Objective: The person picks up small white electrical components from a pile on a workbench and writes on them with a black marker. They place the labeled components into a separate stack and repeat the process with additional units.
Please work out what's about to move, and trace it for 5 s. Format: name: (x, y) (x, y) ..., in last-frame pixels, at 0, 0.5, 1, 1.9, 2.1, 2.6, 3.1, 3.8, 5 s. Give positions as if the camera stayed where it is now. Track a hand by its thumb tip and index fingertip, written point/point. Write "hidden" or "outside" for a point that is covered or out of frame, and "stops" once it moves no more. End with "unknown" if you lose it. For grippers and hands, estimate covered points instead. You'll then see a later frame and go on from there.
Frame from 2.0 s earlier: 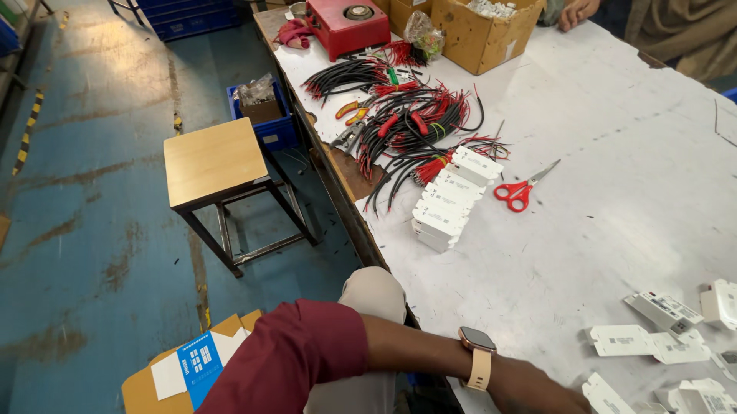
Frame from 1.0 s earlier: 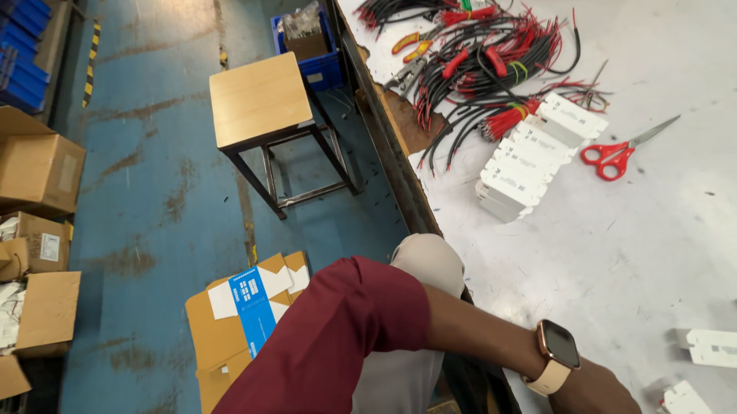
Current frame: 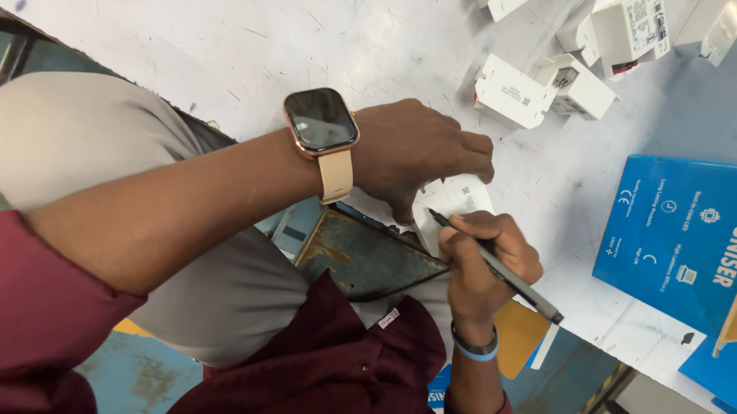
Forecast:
black marker: (495, 266) (493, 262) (495, 259) (503, 258) (501, 256) (505, 256) (527, 260) (528, 236) (534, 234)
right hand: (456, 230)/(458, 227) (455, 222)/(455, 225) (457, 220)/(458, 227) (466, 221)/(465, 225) (465, 219)/(464, 223) (471, 216)/(466, 220) (494, 213)/(491, 229) (496, 203)/(486, 205) (500, 199)/(493, 202)

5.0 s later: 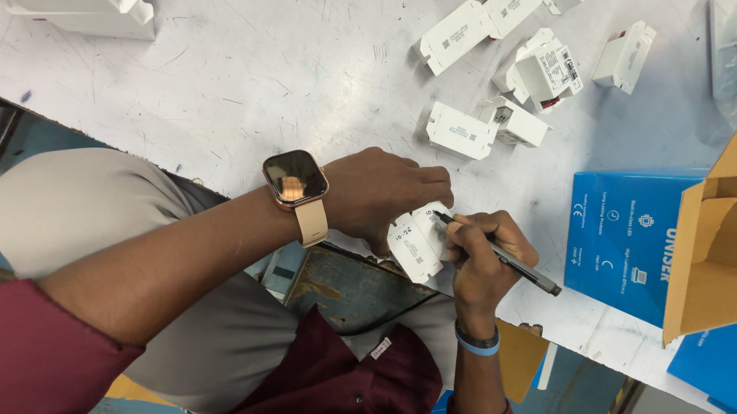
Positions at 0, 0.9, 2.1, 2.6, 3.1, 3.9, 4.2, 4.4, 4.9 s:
black marker: (499, 252) (500, 249) (531, 238) (487, 200) (472, 190) (479, 203) (490, 227) (482, 237) (481, 238)
pair of white electrical components: (420, 239) (420, 240) (428, 216) outside outside outside outside stops
white electrical component: (455, 36) (455, 36) (455, 36) (455, 36) (455, 36) (455, 36) (455, 36) (455, 36) (397, 93)
left hand: (381, 260)/(443, 204) (378, 260)/(442, 202) (395, 231)/(450, 170) outside outside outside outside (417, 44)/outside (388, 85)/(359, 46)
right hand: (466, 223)/(460, 226) (466, 216)/(461, 222) (516, 228)/(516, 229) (476, 192)/(478, 195) (463, 181)/(469, 180) (463, 186)/(470, 186) (466, 199)/(469, 196) (461, 209)/(463, 206) (465, 210)/(470, 200)

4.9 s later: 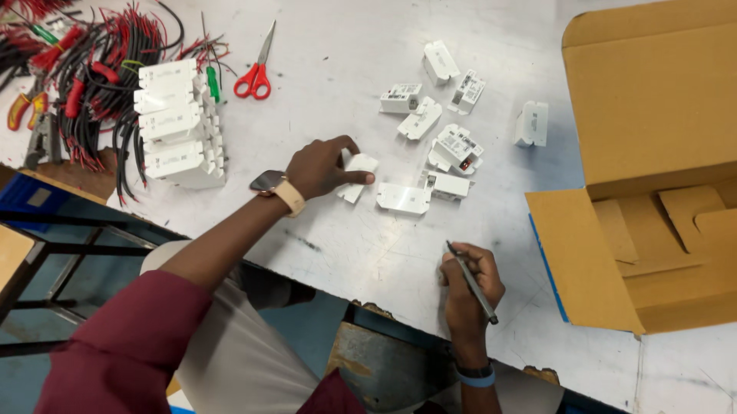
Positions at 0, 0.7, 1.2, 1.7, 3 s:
black marker: (472, 282) (481, 246) (404, 244) (443, 276) (433, 258)
white electrical component: (357, 178) (366, 224) (359, 226) (392, 248) (375, 271)
white electrical component: (403, 198) (429, 216) (395, 214) (420, 232) (406, 254)
left hand: (373, 181)/(353, 164) (361, 221)/(381, 213) (355, 207)/(371, 200) (376, 248)/(401, 191) (374, 293)/(416, 241)
right hand: (450, 259)/(453, 250) (437, 215)/(452, 217) (370, 242)/(404, 218) (400, 265)/(435, 245) (382, 262)/(421, 239)

